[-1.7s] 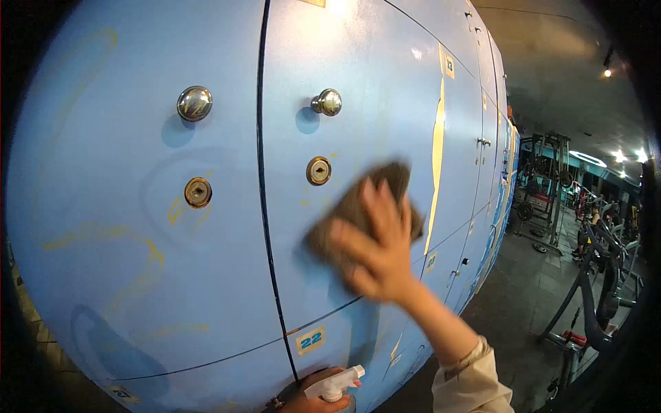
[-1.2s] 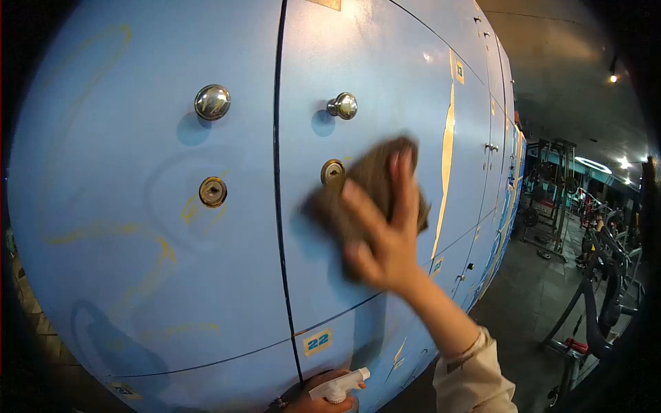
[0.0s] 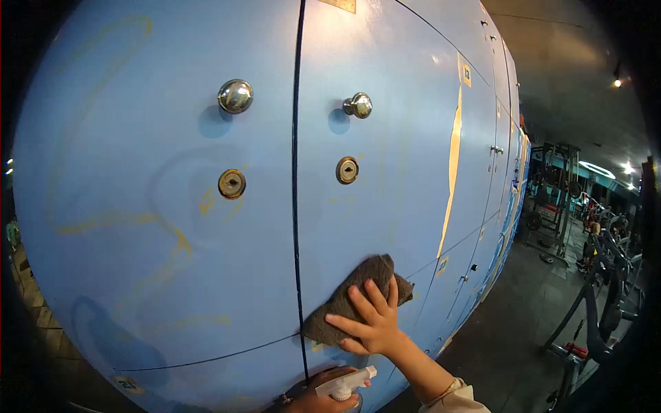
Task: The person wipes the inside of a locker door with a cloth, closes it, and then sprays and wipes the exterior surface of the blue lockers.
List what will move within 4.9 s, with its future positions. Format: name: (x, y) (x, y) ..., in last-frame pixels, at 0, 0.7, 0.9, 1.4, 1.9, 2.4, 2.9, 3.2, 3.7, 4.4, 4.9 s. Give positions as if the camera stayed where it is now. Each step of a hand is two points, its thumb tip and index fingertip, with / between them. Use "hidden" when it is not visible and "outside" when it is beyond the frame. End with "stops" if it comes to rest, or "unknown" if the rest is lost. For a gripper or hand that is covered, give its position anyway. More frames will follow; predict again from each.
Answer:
dark brown cleaning cloth: (358, 301) (353, 269) (377, 321) (417, 81) (421, 213) (424, 257) (448, 68) (437, 248) (431, 182) (382, 276) (415, 114)
right hand: (335, 342)/(323, 317) (326, 315)/(317, 284) (357, 355)/(349, 335) (395, 79)/(401, 40) (398, 234)/(409, 191) (407, 279)/(414, 245) (438, 67)/(444, 41) (419, 265)/(430, 233) (409, 203)/(413, 157) (358, 318)/(347, 287) (398, 122)/(398, 76)

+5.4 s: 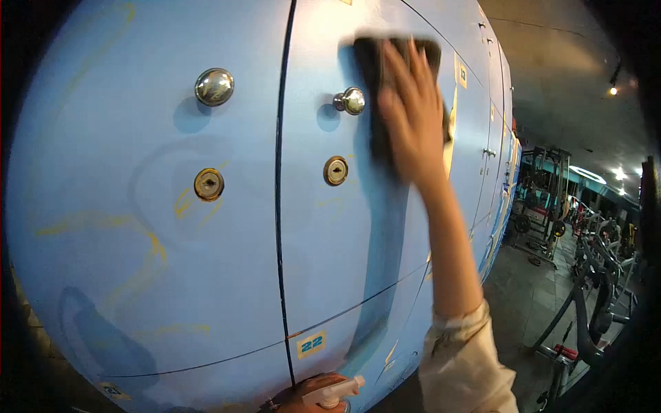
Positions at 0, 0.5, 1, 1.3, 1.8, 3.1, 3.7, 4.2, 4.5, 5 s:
dark brown cleaning cloth: (403, 98) (362, 297) (345, 189) (351, 266) (361, 201) (373, 3) (366, 314) (436, 52) (444, 108) (413, 287)
right hand: (378, 96)/(384, 51) (335, 336)/(328, 304) (305, 234)/(310, 170) (320, 310)/(320, 267) (324, 241)/(331, 178) outside (337, 353)/(333, 321) (422, 46)/(425, 19) (431, 100)/(441, 71) (395, 309)/(406, 273)

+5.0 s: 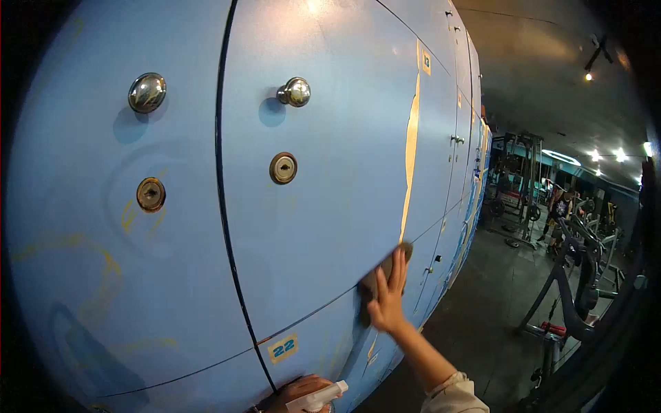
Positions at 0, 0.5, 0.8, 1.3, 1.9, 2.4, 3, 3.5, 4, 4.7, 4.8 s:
dark brown cleaning cloth: (384, 280) (401, 30) (373, 170) (343, 229) (354, 147) (340, 212) (352, 58) (312, 298) (280, 241) (349, 116) (366, 64)
left hand: (327, 407)/(332, 395) (327, 409)/(333, 392) (318, 403)/(320, 388) (325, 406)/(329, 392) (328, 410)/(334, 392) (327, 405)/(330, 393) (324, 407)/(332, 396) (325, 411)/(328, 395) (326, 412)/(333, 395) stops
right hand: (368, 304)/(375, 267) (394, 24)/(401, 5) (345, 193)/(359, 136) (317, 272)/(310, 223) (325, 168)/(333, 108) (317, 250)/(318, 192) (335, 51)/(342, 9) (293, 341)/(275, 307) (252, 300)/(240, 242) (328, 127)/(332, 71) (356, 59)/(361, 21)

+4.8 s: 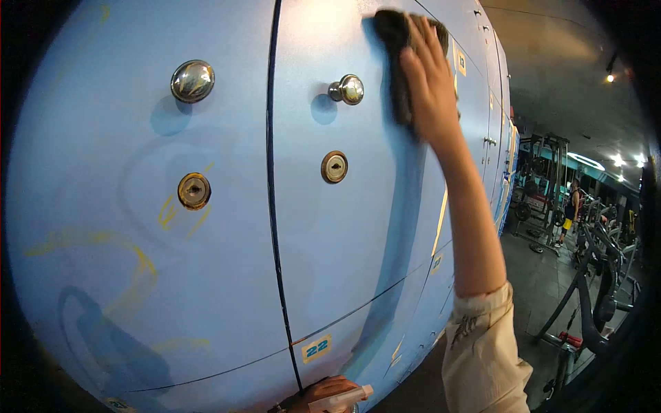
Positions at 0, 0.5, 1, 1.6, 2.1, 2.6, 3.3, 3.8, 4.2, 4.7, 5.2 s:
dark brown cleaning cloth: (413, 65) (403, 177) (412, 170) (328, 89) (330, 90) (384, 288) outside (453, 60) (343, 33) (356, 285) (445, 73)
left hand: outside/(359, 399) (350, 410)/(359, 393) (351, 409)/(357, 393) (357, 412)/(364, 396) (351, 408)/(359, 397) outside/(354, 403) (353, 410)/(364, 395) (354, 410)/(366, 394) (358, 406)/(370, 390) (361, 407)/(373, 391) (354, 407)/(367, 392)
right hand: (405, 59)/(406, 21) (382, 203)/(380, 150) (403, 179)/(409, 135) (302, 80)/(334, 55) (313, 82)/(337, 56) (361, 317)/(370, 273) outside (448, 50)/(447, 27) (338, 44)/outside (343, 325)/(325, 300) (440, 75)/(441, 46)

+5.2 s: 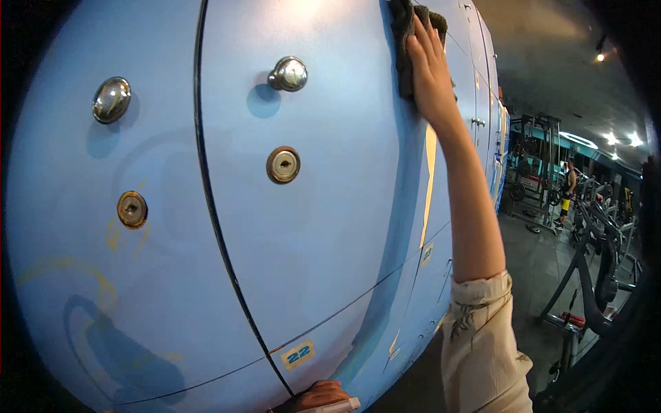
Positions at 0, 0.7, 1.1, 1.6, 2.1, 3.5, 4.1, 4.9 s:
dark brown cleaning cloth: (419, 49) (395, 181) (391, 170) (286, 223) (326, 331) outside outside (459, 383)
clear spray bottle with white trigger: (335, 408) outside hidden hidden hidden outside outside (396, 406)
right hand: (413, 51)/(413, 20) (381, 197)/(386, 143) (359, 192)/(382, 130) (254, 299)/(239, 227) (300, 375)/(286, 339) outside outside (475, 367)/(455, 369)

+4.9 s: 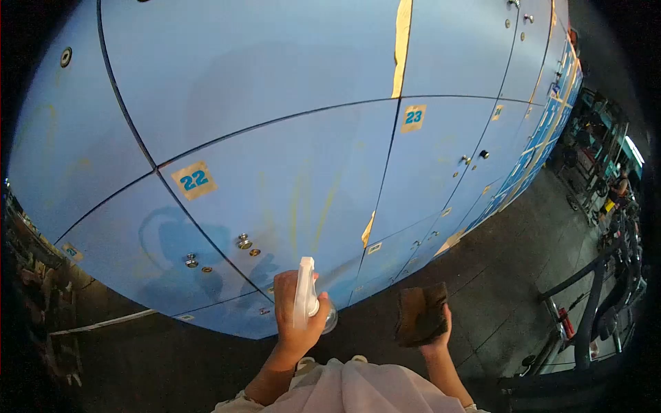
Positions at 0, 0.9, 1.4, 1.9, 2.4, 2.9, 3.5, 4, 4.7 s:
dark brown cleaning cloth: (421, 315) (385, 285) (292, 208) (299, 228) (306, 233) (316, 224) (334, 236) (330, 181) (339, 260)
clear spray bottle with white trigger: (313, 303) (248, 312) (215, 296) stops
left hand: (322, 296)/(312, 275) (260, 315)/(260, 293) (224, 304)/(224, 286) (224, 304)/(224, 286) (226, 302)/(227, 286) stops
right hand: (446, 306)/(425, 295) (408, 305)/(394, 272) (258, 235)/(264, 205) (267, 252)/(269, 228) (276, 248)/(290, 221) (286, 239)/(293, 214) (303, 246)/(326, 222) (302, 197)/(313, 166) (322, 265)/(343, 248)

